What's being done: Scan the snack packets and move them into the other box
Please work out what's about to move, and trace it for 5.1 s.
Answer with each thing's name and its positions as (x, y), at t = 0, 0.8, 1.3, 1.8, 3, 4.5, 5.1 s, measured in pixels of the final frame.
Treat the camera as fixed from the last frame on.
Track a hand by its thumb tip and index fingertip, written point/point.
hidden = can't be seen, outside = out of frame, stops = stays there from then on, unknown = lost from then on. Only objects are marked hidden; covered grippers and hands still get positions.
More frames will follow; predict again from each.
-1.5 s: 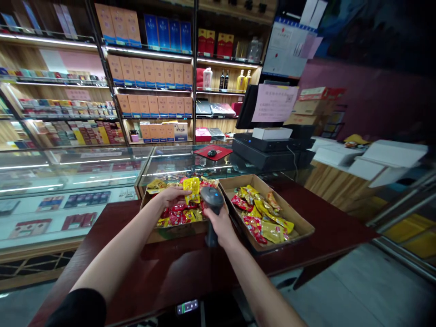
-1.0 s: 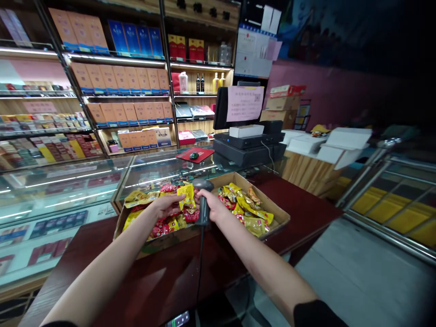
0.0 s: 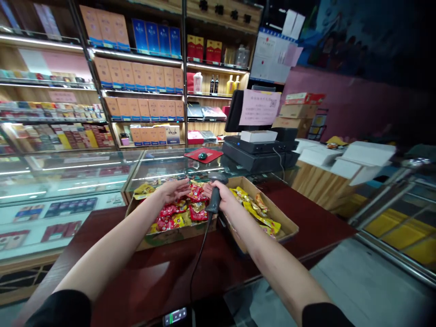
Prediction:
gray handheld barcode scanner: (217, 189) (183, 207) (190, 209) hidden (187, 244) hidden (272, 196)
red snack packet: hidden (169, 205) (172, 206) (177, 200) (181, 200) (195, 200) (254, 209)
left hand: (189, 180)/(188, 181) (171, 214)/(175, 212) (166, 211)/(171, 210) (168, 203)/(170, 196) (180, 202)/(175, 199) (195, 196)/(190, 195) (246, 200)/(242, 200)
right hand: (211, 185)/(211, 183) (177, 205)/(178, 205) (185, 208)/(184, 206) unknown

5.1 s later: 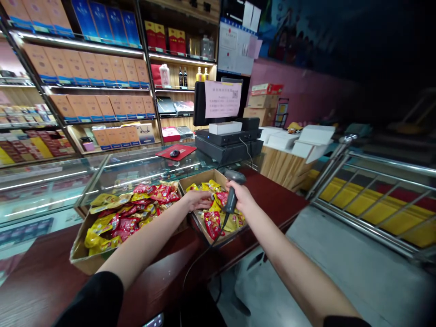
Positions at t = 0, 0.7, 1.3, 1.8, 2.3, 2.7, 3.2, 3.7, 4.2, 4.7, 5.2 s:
gray handheld barcode scanner: (234, 185) (168, 195) (172, 197) (160, 212) (156, 208) (152, 228) (143, 239) (143, 238) (155, 204) (188, 199) (219, 193)
red snack packet: hidden (144, 193) (146, 200) (140, 215) (140, 202) (138, 200) (138, 202) (138, 201) (135, 201) (177, 198) (202, 207)
left hand: (212, 193)/(210, 193) (147, 202)/(148, 198) (141, 202)/(146, 201) (131, 208)/(133, 206) (141, 204)/(140, 204) (141, 204)/(137, 204) (139, 206)/(136, 205) (137, 205)/(136, 204) (136, 209)/(134, 206) (173, 197)/(172, 197) (196, 196)/(196, 197)
right hand: (226, 183)/(227, 182) (160, 193)/(162, 193) (164, 197)/(166, 194) (151, 213)/(155, 209) (148, 210)/(150, 203) (138, 232)/(143, 231) (131, 246)/(136, 251) (131, 246)/(136, 250) (147, 206)/(145, 205) unknown

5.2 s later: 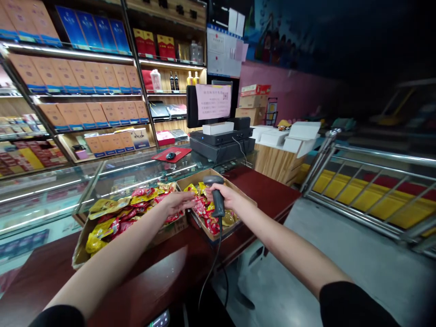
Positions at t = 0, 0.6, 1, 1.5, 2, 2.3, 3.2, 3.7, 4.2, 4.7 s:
gray handheld barcode scanner: (216, 190) (167, 201) (178, 198) (179, 201) (156, 208) (155, 214) (145, 254) (137, 254) (140, 247) (161, 205)
red snack packet: hidden hidden (160, 201) (151, 205) (143, 215) (146, 217) (143, 216) (142, 215) (142, 214) (147, 216)
left hand: (194, 194)/(194, 195) (141, 205)/(143, 206) (158, 201)/(157, 204) (146, 202)/(142, 205) (139, 204)/(139, 206) (143, 213)/(142, 213) (139, 214)/(138, 215) (139, 215)/(137, 215) (139, 215)/(139, 214) (144, 208)/(142, 209)
right hand: (210, 190)/(208, 187) (160, 204)/(157, 203) (172, 200)/(169, 197) (173, 203)/(171, 201) (150, 212)/(146, 210) (150, 218)/(148, 215) (127, 267)/(138, 264) (117, 266)/(130, 261) (124, 256)/(133, 252) (154, 208)/(153, 207)

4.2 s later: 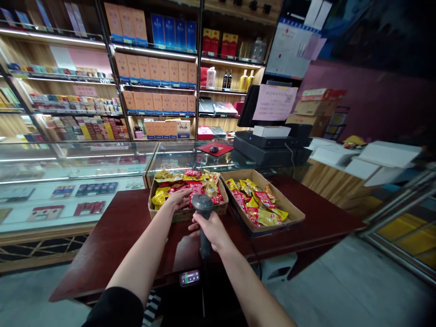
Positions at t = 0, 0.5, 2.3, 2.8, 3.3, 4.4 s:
gray handheld barcode scanner: (202, 212) (215, 187) (214, 186) (205, 187) (202, 204) (199, 211)
gold snack packet: hidden hidden (202, 188) (192, 193) (193, 187) (192, 187)
left hand: (193, 190)/(191, 190) (197, 186)/(194, 186) (204, 184)/(198, 188) (196, 188)/(193, 188) (193, 187)/(192, 187) (193, 187)/(192, 187)
right hand: (193, 213)/(195, 213) (208, 187)/(208, 186) (208, 188)/(208, 188) (199, 191)/(198, 190) (193, 203)/(195, 205) (189, 211)/(193, 214)

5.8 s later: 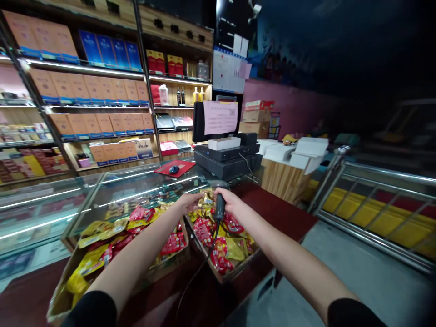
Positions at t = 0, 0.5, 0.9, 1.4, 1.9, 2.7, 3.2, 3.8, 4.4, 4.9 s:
gray handheld barcode scanner: (221, 195) (199, 208) (178, 221) (170, 232) (154, 237) (140, 284) (137, 294) (133, 297) (138, 287) (156, 229)
red snack packet: (173, 243) (173, 243) (173, 243) (162, 244) (139, 240) (136, 240) stops
left hand: (205, 194)/(204, 197) (198, 197)/(196, 200) (160, 225)/(157, 226) (157, 247)/(153, 250) (138, 228)/(137, 229) (135, 244)/(135, 242) stops

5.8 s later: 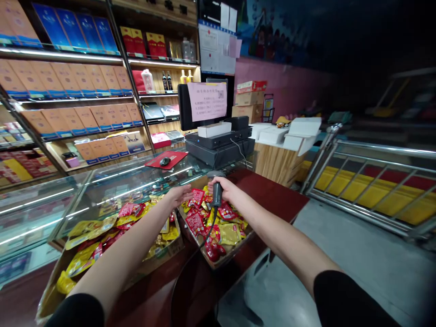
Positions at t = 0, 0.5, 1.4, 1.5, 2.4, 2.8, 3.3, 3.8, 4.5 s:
gray handheld barcode scanner: (217, 184) (174, 197) (140, 218) (141, 226) (130, 299) (125, 311) (127, 307) (149, 250) (210, 181)
red snack packet: (196, 196) (192, 199) (185, 206) (185, 206) (185, 206) (185, 206) (185, 206) (185, 206) hidden
red snack packet: hidden hidden (130, 224) (131, 230) (132, 239) (132, 241) (132, 241) (133, 242) (193, 184)
left hand: (191, 186)/(191, 187) (133, 196)/(133, 194) (125, 228)/(127, 220) (128, 233)/(130, 226) (131, 241)/(130, 240) (130, 241)/(129, 241) (130, 241)/(131, 240) (129, 242)/(129, 240) (193, 181)/(192, 181)
right hand: (212, 183)/(212, 183) (167, 192)/(166, 192) (131, 224)/(131, 220) (134, 234)/(135, 228) (108, 315)/(122, 310) outside outside (134, 265)/(136, 256) (203, 180)/(205, 178)

